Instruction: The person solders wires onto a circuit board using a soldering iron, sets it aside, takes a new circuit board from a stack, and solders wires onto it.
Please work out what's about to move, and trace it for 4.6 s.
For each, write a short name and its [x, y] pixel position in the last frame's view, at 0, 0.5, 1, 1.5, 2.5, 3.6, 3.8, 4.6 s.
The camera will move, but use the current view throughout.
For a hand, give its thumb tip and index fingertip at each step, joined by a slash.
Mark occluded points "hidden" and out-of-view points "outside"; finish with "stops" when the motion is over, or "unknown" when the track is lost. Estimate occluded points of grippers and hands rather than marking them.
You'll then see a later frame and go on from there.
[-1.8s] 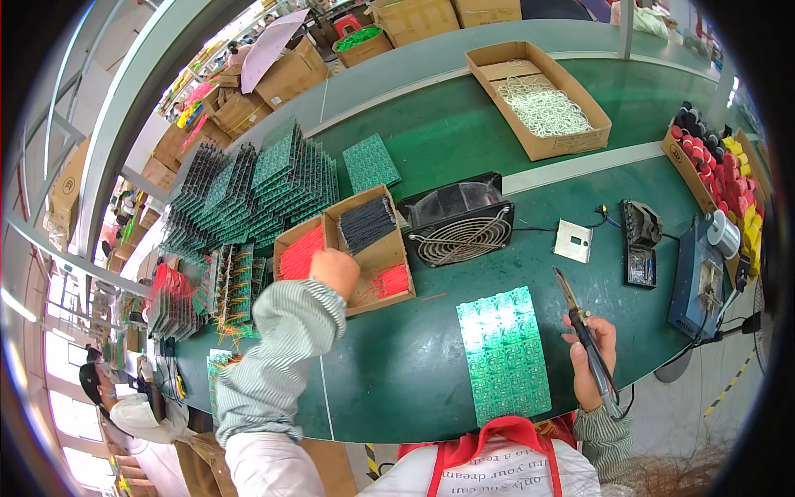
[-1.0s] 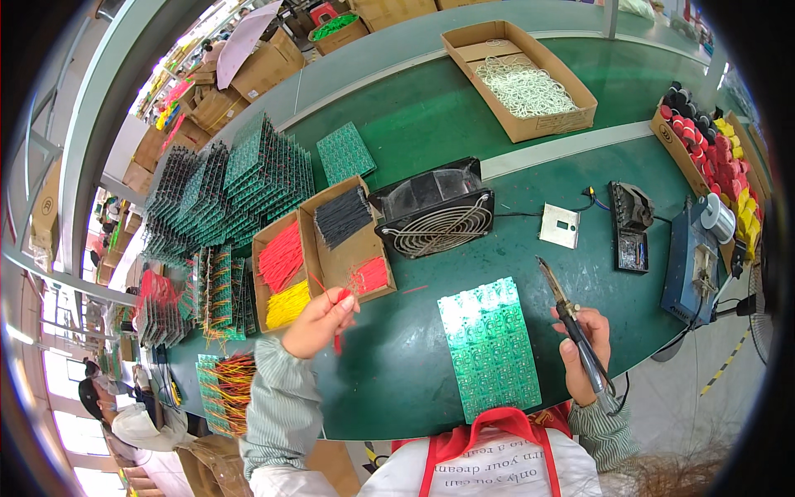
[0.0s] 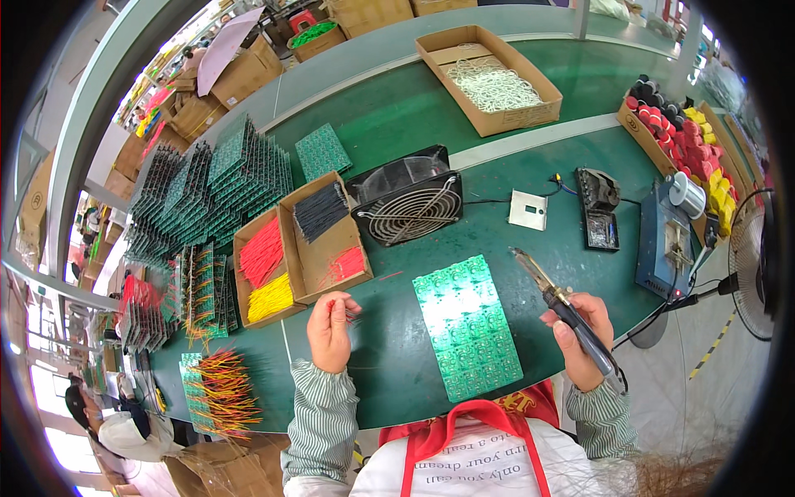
soldering iron: [570, 319] [565, 327] [543, 318] [525, 307] [538, 304] [540, 299] [549, 301] [552, 296]
bunch of red wires: [340, 311] [276, 340] [385, 299] [406, 294] [400, 293] [426, 287] [425, 287] [444, 280]
left hand: [342, 301]/[351, 297] [315, 333]/[312, 334] [392, 302]/[389, 295] [420, 298]/[411, 294] [409, 293]/[403, 288] [437, 292]/[429, 287] [427, 284]/[421, 281] [454, 284]/[448, 280]
right hand: [554, 327]/[566, 303] [547, 333]/[561, 315] [521, 326]/[532, 309] [499, 311]/[508, 297] [513, 308]/[522, 293] [514, 302]/[525, 288] [524, 303]/[533, 290] [528, 299]/[537, 286]

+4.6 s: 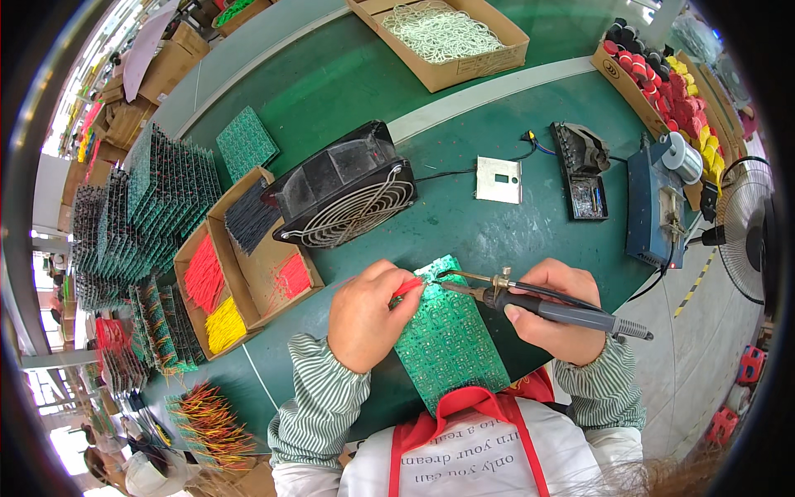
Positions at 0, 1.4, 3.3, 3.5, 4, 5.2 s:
soldering iron: [542, 308] [563, 304] [531, 353] [539, 350] [533, 344] [533, 344]
bunch of red wires: [405, 288] [428, 272] [298, 313] [394, 329] [401, 324] [397, 320]
left hand: [417, 292]/[409, 286] [437, 279]/[428, 271] [331, 320]/[326, 316] [391, 331]/[386, 324] [413, 330]/[405, 323] [410, 329]/[399, 323]
right hand: [512, 313]/[521, 295] [533, 305]/[543, 288] [501, 361]/[514, 343] [509, 354]/[521, 338] [506, 349]/[519, 334] [504, 350]/[516, 334]

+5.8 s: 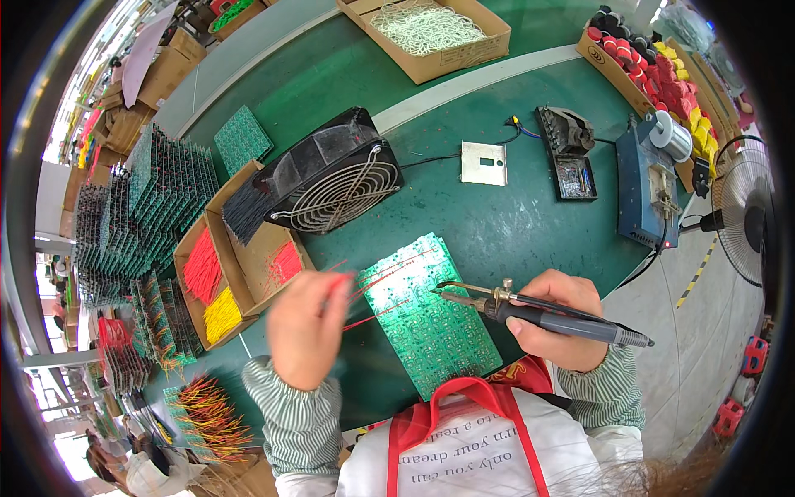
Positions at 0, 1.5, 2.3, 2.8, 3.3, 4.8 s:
soldering iron: [544, 319] [562, 314] [565, 304] [552, 349] [513, 357] [544, 348]
bunch of red wires: [337, 285] [311, 268] [431, 280] [323, 311] [378, 339] [401, 330]
left hand: [357, 294]/[351, 288] [335, 274]/[330, 266] [438, 286]/[429, 281] [339, 312]/[335, 307] [395, 342]/[386, 339] [409, 338]/[401, 330]
right hand: [513, 322]/[525, 307] [533, 318]/[543, 302] [535, 308]/[545, 289] [521, 356]/[532, 339] [483, 364]/[494, 347] [515, 353]/[526, 336]

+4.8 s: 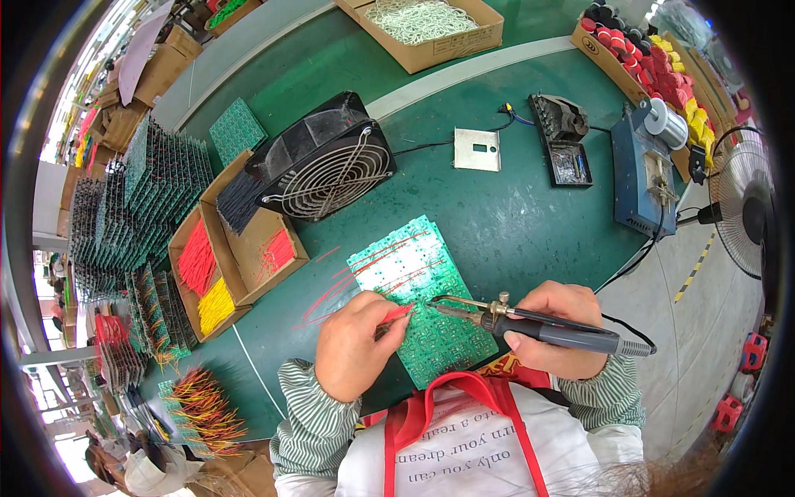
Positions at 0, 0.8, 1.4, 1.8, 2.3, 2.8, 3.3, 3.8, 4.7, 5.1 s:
soldering iron: [542, 332] [556, 328] [566, 324] [574, 317] [571, 314] [577, 337] [527, 371] [528, 365] [545, 362] [550, 360]
bunch of red wires: [395, 316] [418, 302] [377, 295] [438, 289] [442, 287] [358, 301] [390, 350] [392, 350] [402, 348] [407, 347]
left hand: [403, 323]/[395, 315] [428, 306]/[418, 303] [374, 289]/[367, 286] [442, 297]/[435, 291] [448, 296]/[440, 289] [357, 303]/[355, 296] [400, 354]/[394, 346] [401, 353]/[393, 348] unknown

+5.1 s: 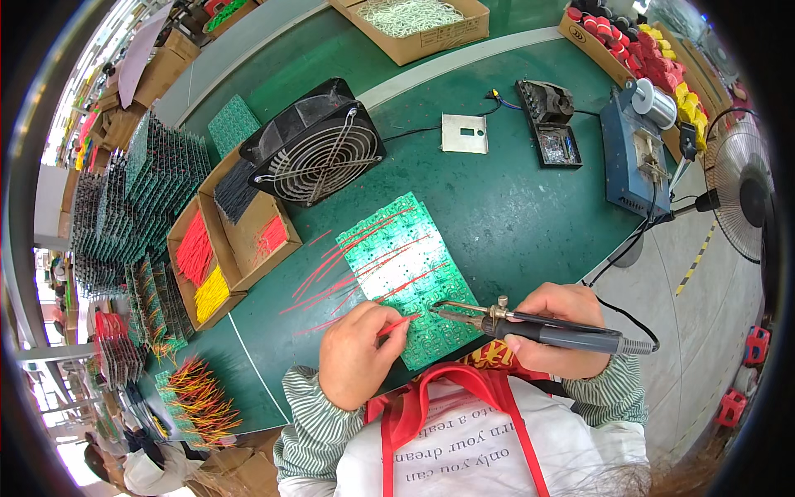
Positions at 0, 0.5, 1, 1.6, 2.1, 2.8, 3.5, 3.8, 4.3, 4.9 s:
soldering iron: [543, 333] [560, 329] [560, 324] [574, 324] [579, 318] [584, 317] [536, 367] [528, 366] [543, 364] [551, 358]
bunch of red wires: [396, 326] [418, 313] [421, 311] [371, 302] [442, 295] [444, 293] [392, 359] [395, 356] [363, 338] [415, 348]
left hand: [402, 327]/[393, 324] [427, 314]/[417, 310] [429, 312]/[421, 309] [365, 300]/[362, 297] [451, 300]/[441, 295] [453, 297]/[443, 295] [402, 360]/[393, 357] [404, 358]/[394, 355] [355, 347]/[350, 344] [425, 347]/[416, 346]
right hand: [511, 342]/[525, 322] [531, 333]/[545, 318] [527, 331]/[541, 314] [545, 328]/[559, 314] [550, 320]/[563, 306] [557, 320]/[569, 308] [504, 379]/[514, 361] [496, 377]/[505, 359] [511, 372]/[520, 357] [520, 366]/[532, 351]

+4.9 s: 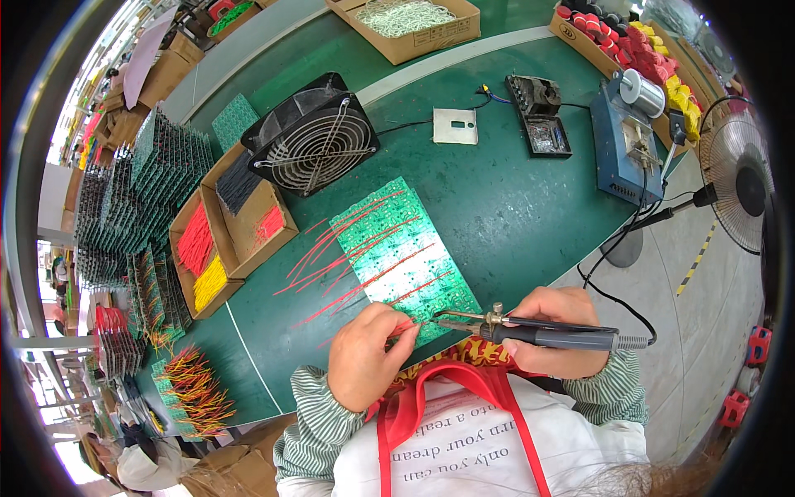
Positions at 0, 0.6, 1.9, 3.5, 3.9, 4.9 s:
soldering iron: [540, 335] [553, 333] [560, 326] [579, 309] [573, 275] [525, 229]
bunch of red wires: [405, 331] [328, 308] [427, 316] [441, 308] [368, 292] [368, 292]
left hand: [415, 331]/[405, 329] [330, 314]/[327, 309] [433, 319]/[426, 317] [452, 308]/[444, 304] [364, 296]/[360, 289] [226, 275]/[221, 271]
right hand: [509, 344]/[520, 328] [519, 340]/[531, 325] [531, 333]/[543, 315] [553, 316]/[564, 301] [552, 286]/[563, 271] [511, 234]/[522, 220]

